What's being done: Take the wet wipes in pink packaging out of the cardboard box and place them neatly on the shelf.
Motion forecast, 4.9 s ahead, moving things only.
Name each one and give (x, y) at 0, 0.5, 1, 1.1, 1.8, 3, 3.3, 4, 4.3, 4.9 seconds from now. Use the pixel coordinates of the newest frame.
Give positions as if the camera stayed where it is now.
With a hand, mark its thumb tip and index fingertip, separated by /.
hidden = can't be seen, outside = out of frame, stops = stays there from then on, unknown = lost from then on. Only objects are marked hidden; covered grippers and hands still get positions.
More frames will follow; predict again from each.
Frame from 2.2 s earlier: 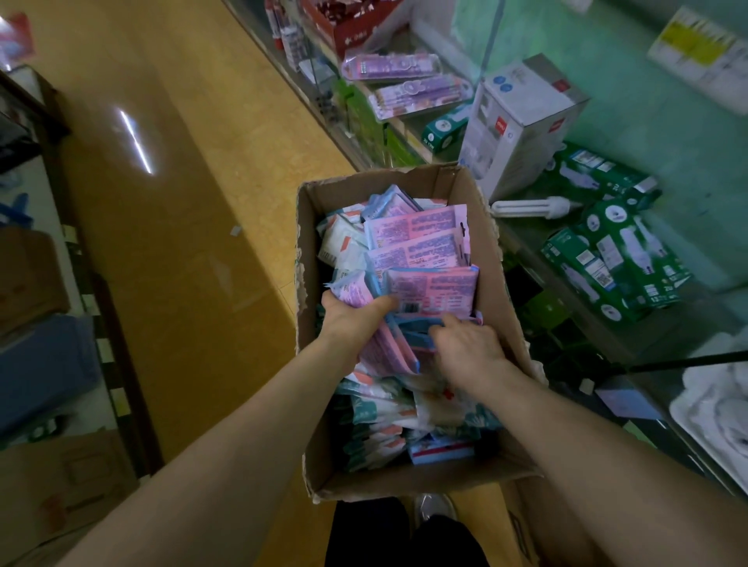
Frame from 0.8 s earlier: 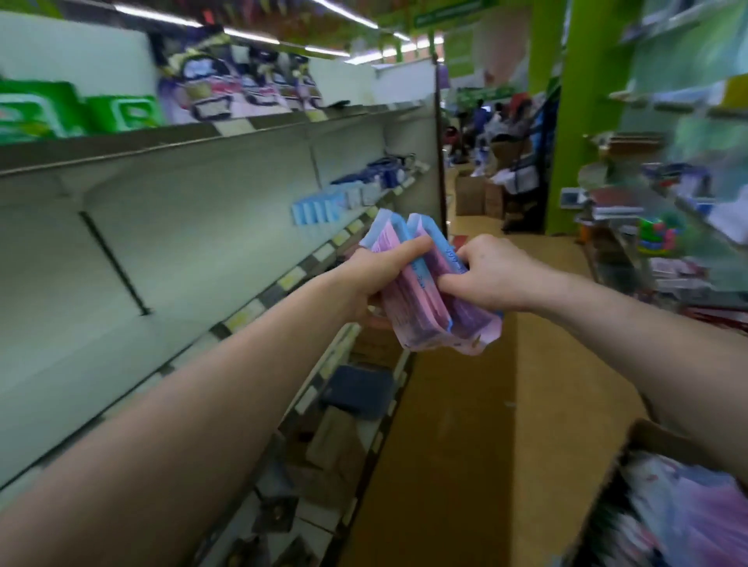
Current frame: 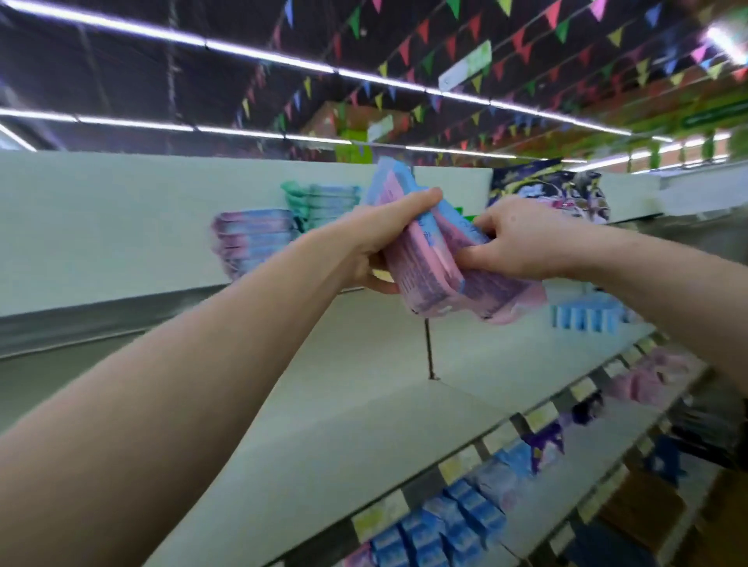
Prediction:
pink and blue wet wipes pack: (415, 242) (255, 191) (214, 192) (210, 190) (198, 194) (243, 182) (245, 185) (252, 190) (252, 190) (243, 164)
pink and blue wet wipes pack: (482, 264) (321, 198) (270, 196) (264, 190) (242, 195) (250, 203) (250, 203) (252, 202) (253, 203) (246, 181)
left hand: (445, 197)/(427, 230) (279, 156)/(258, 185) (236, 174)/(218, 184) (230, 173)/(213, 180) (214, 172)/(201, 186) (229, 163)/(220, 186) (229, 185)/(221, 191) (232, 204)/(228, 194) (228, 206)/(224, 186) (215, 174)/(222, 162)
right hand: (442, 256)/(478, 267) (330, 201)/(343, 203) (276, 191)/(269, 184) (268, 185)/(264, 179) (247, 191)/(248, 192) (262, 180)/(252, 175) (268, 184)/(256, 174) (272, 189)/(262, 179) (266, 192)/(262, 185) (242, 175)/(249, 155)

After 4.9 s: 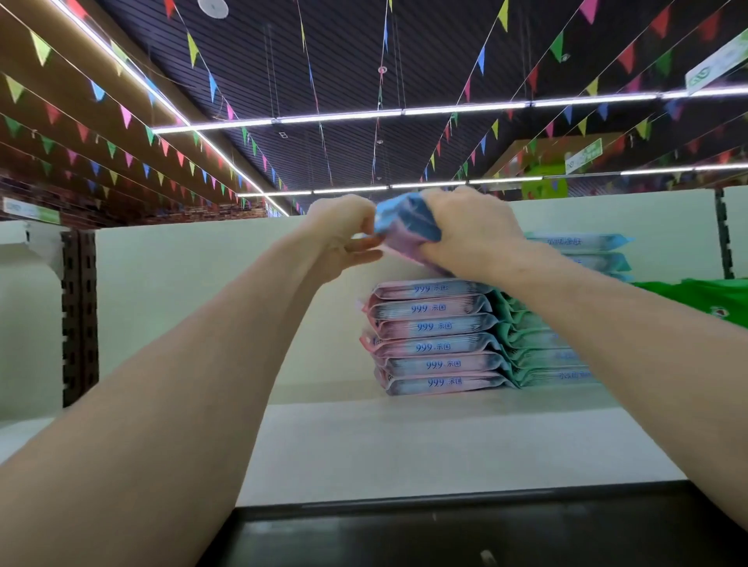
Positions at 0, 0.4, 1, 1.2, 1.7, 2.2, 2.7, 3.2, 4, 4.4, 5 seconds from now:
pink and blue wet wipes pack: (409, 214) (418, 222) (430, 234) (424, 239) (426, 250) stops
pink and blue wet wipes pack: (411, 240) (423, 193) (431, 251) (426, 255) (428, 269) stops
left hand: (370, 233)/(381, 215) (405, 240)/(391, 205) (394, 263)/(406, 228) (396, 265)/(404, 230) (400, 263)/(392, 240) (391, 260)/(388, 245) (388, 222)/(380, 251) (392, 268)/(390, 250) (391, 275)/(386, 244) (395, 264)/(398, 252) (407, 265)/(401, 253)
right hand: (407, 231)/(419, 201) (426, 202)/(440, 172) (453, 243)/(444, 220) (453, 250)/(445, 235) (454, 257)/(447, 247) (471, 236)/(460, 224) (474, 233)/(458, 234) (463, 231)/(450, 234) (470, 229)/(464, 235) (444, 256)/(435, 237) (457, 263)/(434, 248)

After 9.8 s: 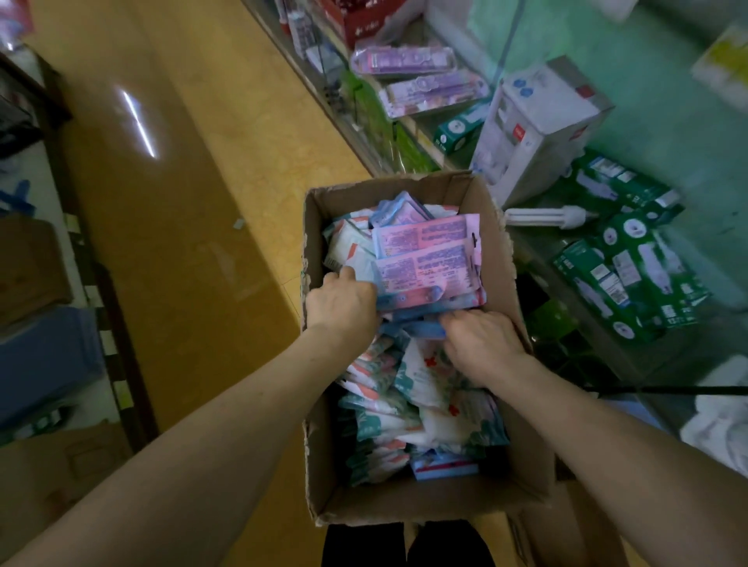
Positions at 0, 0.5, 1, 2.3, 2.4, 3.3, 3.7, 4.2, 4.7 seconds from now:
pink and blue wet wipes pack: (407, 299) (326, 161) hidden hidden hidden hidden hidden hidden hidden
pink and blue wet wipes pack: (425, 330) (417, 195) hidden hidden hidden hidden hidden hidden hidden
left hand: (374, 306)/(365, 292) (301, 204)/(270, 217) unknown
right hand: (445, 324)/(442, 316) (412, 210)/(470, 236) unknown

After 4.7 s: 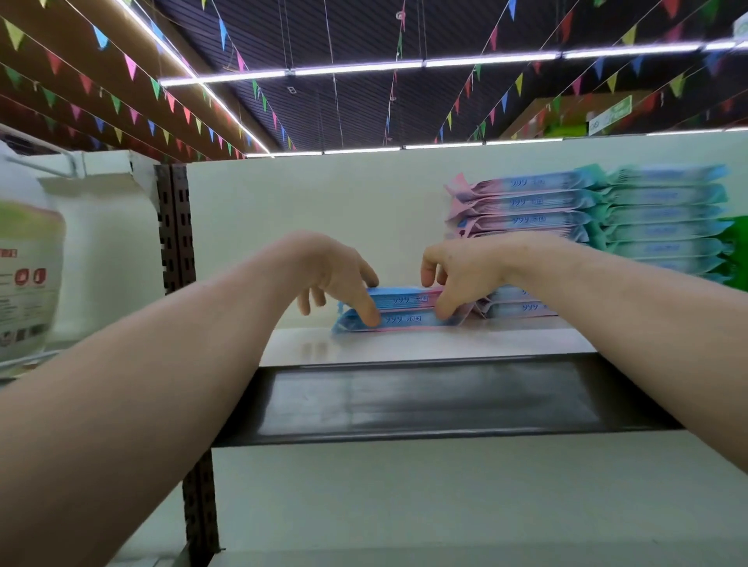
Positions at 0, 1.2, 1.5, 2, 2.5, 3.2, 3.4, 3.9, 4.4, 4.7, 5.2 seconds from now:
pink and blue wet wipes pack: (403, 299) (395, 303) (426, 300) (416, 299) (403, 296) (411, 295) stops
pink and blue wet wipes pack: (402, 319) (395, 324) (426, 325) (416, 320) (410, 315) stops
left hand: (374, 323)/(380, 281) (405, 284)/(377, 309) (341, 279)/(347, 283) (383, 325)/(397, 286) (366, 321)/(357, 294) (390, 318)/(394, 302) (384, 314)/(385, 303) (405, 311)/(412, 287) (386, 305)/(390, 291) (376, 307)/(389, 294) (371, 309)/(374, 299)
right hand: (439, 315)/(424, 284) (433, 279)/(445, 289) (424, 261)/(426, 268) (446, 328)/(409, 287) (436, 313)/(394, 283) (434, 310)/(402, 286) (428, 309)/(400, 289) (433, 293)/(420, 290) (433, 285)/(418, 280) (438, 305)/(422, 283) (439, 289)/(424, 284)

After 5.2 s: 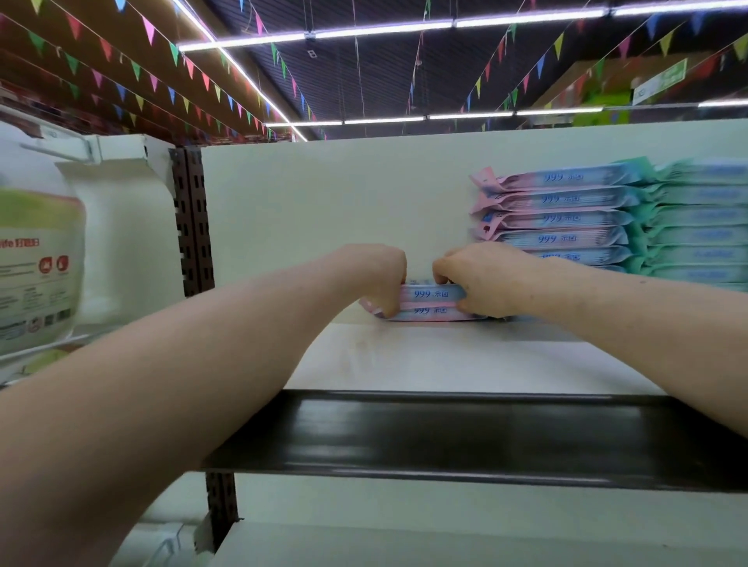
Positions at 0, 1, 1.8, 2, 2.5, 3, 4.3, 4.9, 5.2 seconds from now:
left hand: (388, 306)/(391, 295) (712, 300)/(690, 288) unknown
right hand: (459, 290)/(444, 283) outside unknown

